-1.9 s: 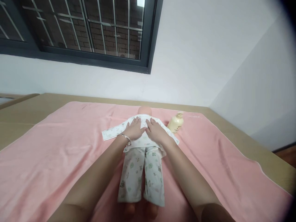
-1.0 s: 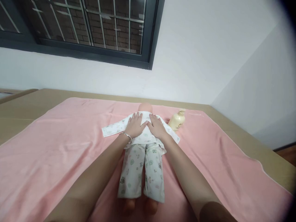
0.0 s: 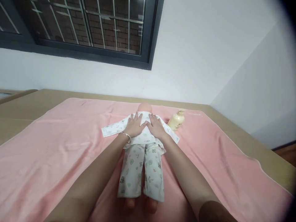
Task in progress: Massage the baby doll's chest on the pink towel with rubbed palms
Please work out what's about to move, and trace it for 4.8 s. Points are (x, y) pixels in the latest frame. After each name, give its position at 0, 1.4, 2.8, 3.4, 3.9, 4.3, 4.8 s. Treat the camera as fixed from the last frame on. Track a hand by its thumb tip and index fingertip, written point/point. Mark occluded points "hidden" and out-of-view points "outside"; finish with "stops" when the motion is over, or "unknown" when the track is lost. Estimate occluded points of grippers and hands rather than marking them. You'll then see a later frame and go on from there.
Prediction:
right hand: (147, 121)/(149, 114) (158, 119)/(157, 116) (149, 119)/(149, 112) (143, 122)/(144, 113) (143, 124)/(142, 116) (177, 104)/(174, 97) (180, 115)/(175, 106)

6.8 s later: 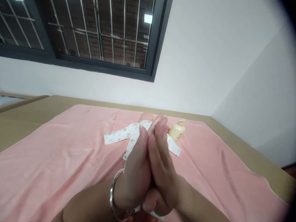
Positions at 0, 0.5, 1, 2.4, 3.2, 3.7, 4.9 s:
right hand: (132, 204)/(155, 141) (194, 173)/(188, 122) (152, 148)/(156, 120) (140, 135)/(141, 127) (146, 130)/(145, 123) (144, 134)/(141, 124) (146, 132)/(147, 123)

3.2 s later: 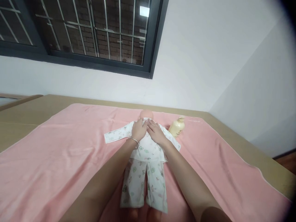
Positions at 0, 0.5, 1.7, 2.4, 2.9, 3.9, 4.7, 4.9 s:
left hand: (146, 120)/(146, 120) (149, 123)/(146, 117) (147, 126)/(144, 120) (145, 128)/(146, 125) (141, 132)/(141, 131) (147, 129)/(149, 125) (147, 126)/(144, 121) (147, 126)/(144, 120)
right hand: (146, 128)/(145, 121) (144, 132)/(141, 122) (146, 130)/(147, 121) (148, 130)/(147, 124) (149, 132)/(148, 130) (148, 131)/(147, 125) (149, 127)/(153, 121) (149, 127)/(152, 121)

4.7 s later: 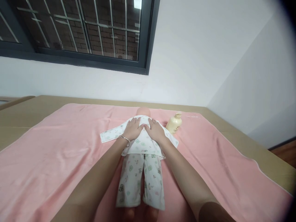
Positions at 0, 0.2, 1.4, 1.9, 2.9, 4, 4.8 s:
left hand: (143, 124)/(141, 118) (143, 124)/(140, 118) (144, 130)/(141, 122) (144, 125)/(141, 121) stops

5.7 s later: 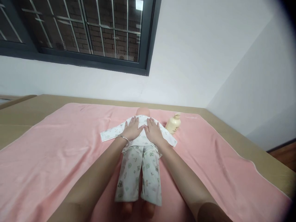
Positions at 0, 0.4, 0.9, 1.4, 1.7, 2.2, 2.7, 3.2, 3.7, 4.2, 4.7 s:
left hand: (143, 125)/(139, 118) (142, 141)/(146, 130) (144, 126)/(139, 118) (144, 126)/(140, 118) (143, 127)/(140, 119) (144, 128)/(144, 122) unknown

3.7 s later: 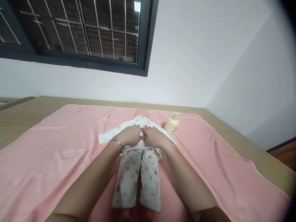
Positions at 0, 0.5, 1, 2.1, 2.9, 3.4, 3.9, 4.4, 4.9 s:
left hand: (143, 135)/(143, 133) (140, 124)/(138, 118) (140, 124)/(139, 119) (136, 121)/(137, 116) (147, 152)/(148, 141) (144, 149)/(145, 153) (147, 158)/(150, 161) (149, 145)/(146, 147) (133, 141)/(135, 140)
right hand: (144, 134)/(141, 128) (142, 126)/(145, 119) (142, 126)/(145, 120) (139, 128)/(139, 120) (146, 125)/(144, 119) (152, 121)/(151, 113) (153, 120)/(151, 112) (151, 128)/(150, 132) (150, 143)/(153, 144)

